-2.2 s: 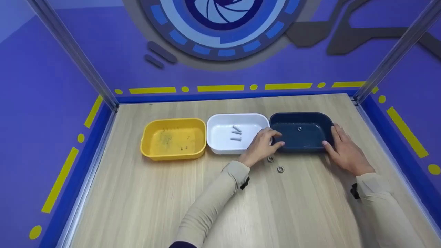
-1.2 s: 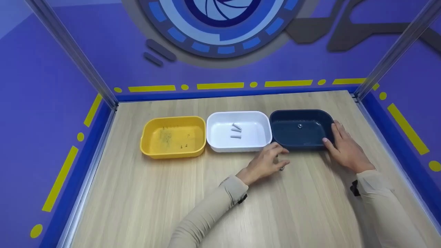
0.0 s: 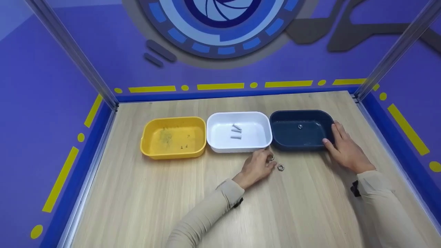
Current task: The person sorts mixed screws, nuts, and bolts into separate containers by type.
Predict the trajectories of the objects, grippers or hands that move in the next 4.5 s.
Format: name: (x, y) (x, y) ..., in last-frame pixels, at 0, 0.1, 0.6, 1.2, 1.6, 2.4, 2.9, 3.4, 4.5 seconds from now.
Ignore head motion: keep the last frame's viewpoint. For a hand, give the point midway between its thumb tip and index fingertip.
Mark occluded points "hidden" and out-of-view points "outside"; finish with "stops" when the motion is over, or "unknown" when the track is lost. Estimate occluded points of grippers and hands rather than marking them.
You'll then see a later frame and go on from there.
large silver hex nut: (280, 167) (280, 167) (281, 167) (283, 168) (284, 169) (287, 167) (292, 161) (295, 153) (300, 132)
left hand: (276, 163) (276, 163) (282, 169) (285, 171) (288, 171) (289, 171) (295, 164) (298, 158) (301, 136)

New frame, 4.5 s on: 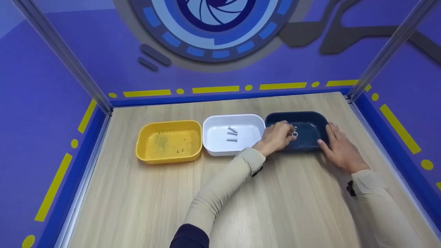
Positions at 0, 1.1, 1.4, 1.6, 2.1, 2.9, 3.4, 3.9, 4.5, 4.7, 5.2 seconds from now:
large silver hex nut: (295, 134) hidden hidden hidden hidden (274, 128) stops
left hand: (297, 138) (293, 127) (292, 126) (291, 127) (288, 136) (286, 144) (287, 148) (282, 152) (277, 159) (275, 163) (269, 165)

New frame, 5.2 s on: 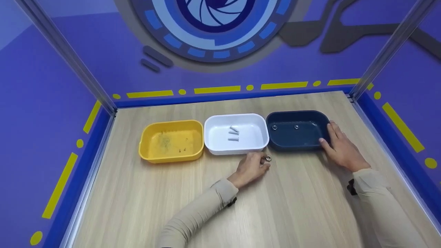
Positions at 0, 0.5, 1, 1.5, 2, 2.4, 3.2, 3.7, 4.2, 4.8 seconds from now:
large silver hex nut: (268, 158) (271, 161) (273, 163) (275, 163) (280, 163) (286, 159) (292, 143) (295, 134) (295, 122) (296, 118)
left hand: (271, 164) (272, 165) (276, 167) (278, 167) (283, 168) (290, 163) (296, 147) (299, 138) (298, 127) (299, 123)

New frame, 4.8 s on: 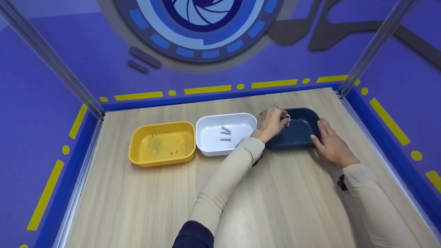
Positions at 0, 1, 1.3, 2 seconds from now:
left hand: (290, 120) (283, 117) (285, 120) (267, 135)

